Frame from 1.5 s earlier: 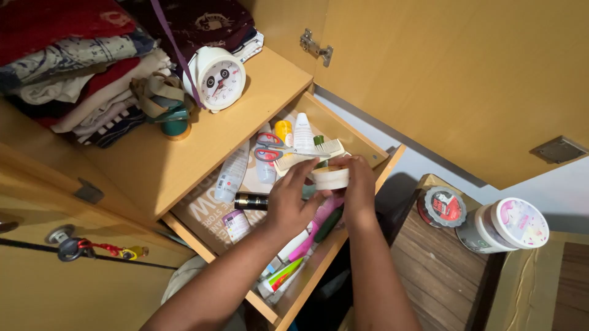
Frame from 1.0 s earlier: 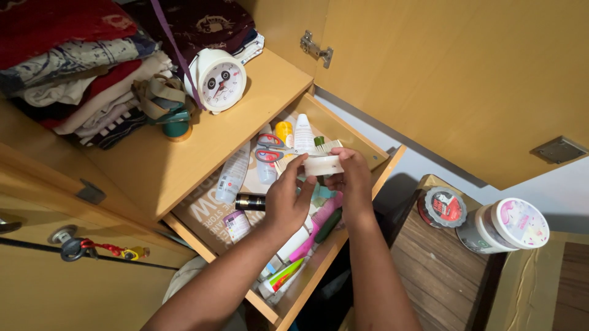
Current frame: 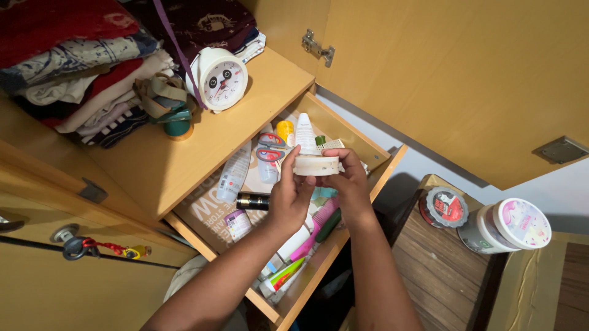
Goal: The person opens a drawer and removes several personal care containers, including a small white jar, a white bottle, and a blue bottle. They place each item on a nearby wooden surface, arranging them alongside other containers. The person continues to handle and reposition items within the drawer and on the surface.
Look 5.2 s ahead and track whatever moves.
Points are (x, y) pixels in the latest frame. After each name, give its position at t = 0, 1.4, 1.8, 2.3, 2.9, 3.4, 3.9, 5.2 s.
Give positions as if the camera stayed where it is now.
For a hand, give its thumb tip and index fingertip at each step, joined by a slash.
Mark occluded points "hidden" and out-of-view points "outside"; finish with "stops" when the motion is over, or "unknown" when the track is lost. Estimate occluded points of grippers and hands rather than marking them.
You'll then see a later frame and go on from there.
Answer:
left hand: (310, 178)/(297, 146) (313, 180)/(301, 159) (314, 181)/(303, 158) (320, 187)/(306, 153) (320, 187)/(308, 164) (315, 187)/(304, 169) (314, 187)/(304, 168) (309, 176)/(299, 160)

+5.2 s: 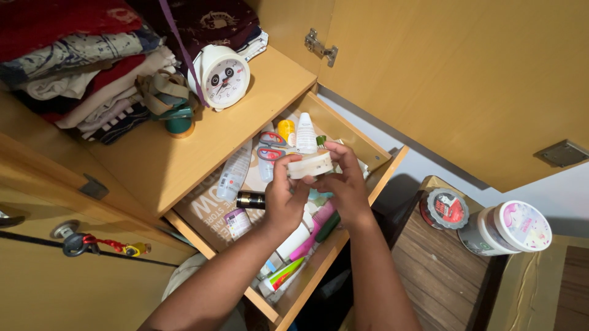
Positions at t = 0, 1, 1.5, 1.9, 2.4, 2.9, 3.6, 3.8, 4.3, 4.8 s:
left hand: (312, 175)/(302, 159) (317, 179)/(305, 161) (318, 182)/(308, 163) (318, 180)/(307, 155) (318, 181)/(306, 151) (315, 177)/(306, 156) (320, 180)/(306, 152) (320, 180)/(305, 150) (321, 178)/(303, 145) (325, 182)/(309, 157)
right hand: (322, 180)/(326, 146) (322, 183)/(320, 152) (322, 181)/(325, 157) (324, 180)/(324, 154) (328, 179)/(326, 156) (329, 178)/(324, 151) (327, 180)/(326, 147) (327, 178)/(327, 153) (326, 180)/(325, 157) (324, 180)/(324, 158)

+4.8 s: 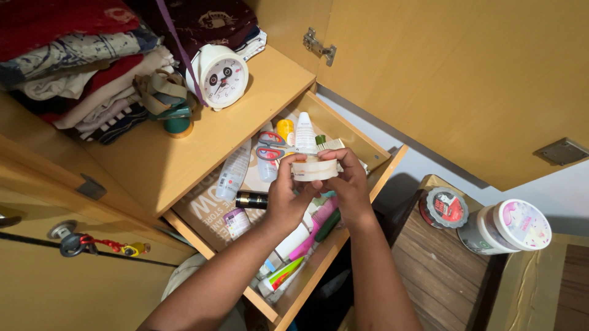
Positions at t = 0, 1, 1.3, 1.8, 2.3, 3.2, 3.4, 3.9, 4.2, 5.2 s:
left hand: (325, 181)/(308, 156) (321, 185)/(303, 164) (323, 183)/(306, 162) (320, 182)/(303, 158) (321, 182)/(304, 159) (307, 178)/(309, 155) stops

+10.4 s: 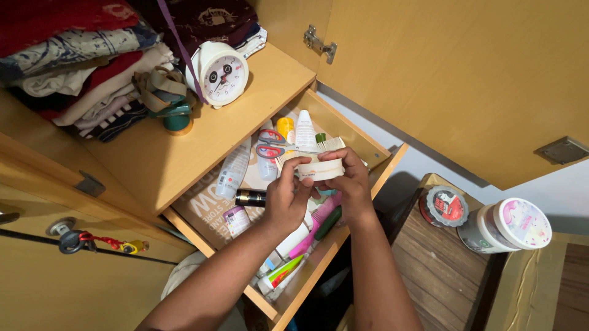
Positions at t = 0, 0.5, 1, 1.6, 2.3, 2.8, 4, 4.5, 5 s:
small white jar with yellow lid: (320, 169) (321, 159) (317, 163) (322, 168) (400, 199) (440, 217) (462, 199) (460, 203) (454, 204)
left hand: (310, 180)/(310, 162) (300, 163)/(301, 152) (300, 159)/(300, 149) (304, 169)/(302, 160) (376, 201)/(378, 176) (429, 221)/(423, 190) (453, 207)/(447, 180) (436, 210)/(432, 182) (438, 210)/(429, 177)
right hand: (328, 180)/(325, 160) (336, 168)/(330, 151) (327, 172)/(338, 138) (346, 163)/(341, 156) (441, 219)/(434, 208) (450, 251)/(468, 233) (435, 234)/(473, 224) (442, 234)/(480, 227) (448, 237)/(478, 228)

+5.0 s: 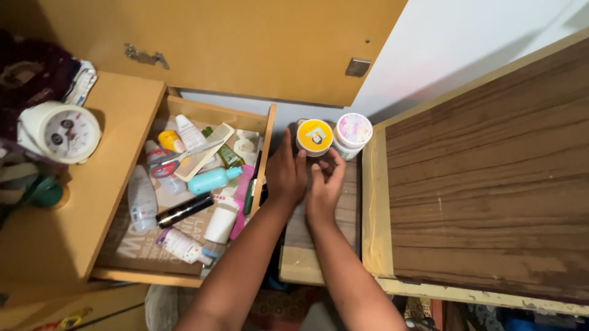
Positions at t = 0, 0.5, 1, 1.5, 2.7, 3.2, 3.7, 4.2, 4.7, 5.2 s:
white bottle with bluish cap: (219, 227) (219, 227) (219, 227) (219, 227) (219, 227) (219, 227) (219, 227) (218, 219) (220, 221) (208, 215)
left hand: (302, 152)/(287, 130) (226, 217)/(207, 188) (180, 233)/(169, 209) (170, 226)/(162, 207) (186, 231)/(184, 215) (187, 231)/(184, 215) (206, 220)/(199, 209) (222, 227)/(209, 213) (228, 234)/(210, 209) (213, 224)/(199, 211)
right hand: (315, 167)/(332, 150) (264, 193)/(267, 172) (223, 190)/(218, 174) (216, 198)/(209, 185) (253, 164)/(238, 160) (248, 166)/(227, 164) (221, 178)/(219, 183) (214, 182)/(216, 186) (209, 187)/(216, 190) (215, 186)/(220, 184)

